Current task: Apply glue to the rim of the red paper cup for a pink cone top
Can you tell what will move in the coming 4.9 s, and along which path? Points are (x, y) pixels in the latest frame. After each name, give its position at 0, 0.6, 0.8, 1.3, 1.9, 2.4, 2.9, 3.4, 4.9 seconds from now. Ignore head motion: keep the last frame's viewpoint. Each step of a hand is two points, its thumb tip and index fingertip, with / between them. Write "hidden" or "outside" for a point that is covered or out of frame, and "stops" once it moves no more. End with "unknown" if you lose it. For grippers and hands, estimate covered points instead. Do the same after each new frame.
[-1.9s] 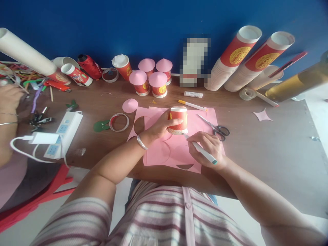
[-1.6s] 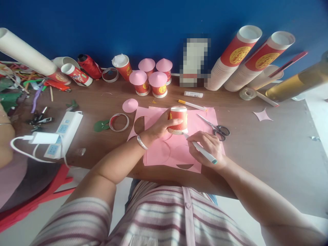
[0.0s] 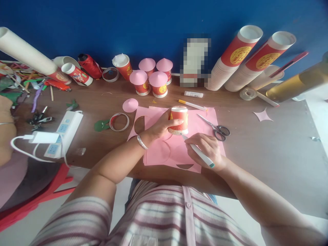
left hand: (184, 120)/(184, 117) (184, 120)/(185, 118) (185, 121)/(184, 117) (184, 120)/(184, 118) (180, 116)/(186, 109) (186, 120)/(184, 119) (185, 117)/(182, 120) (186, 118)/(185, 118) (184, 119)/(186, 115)

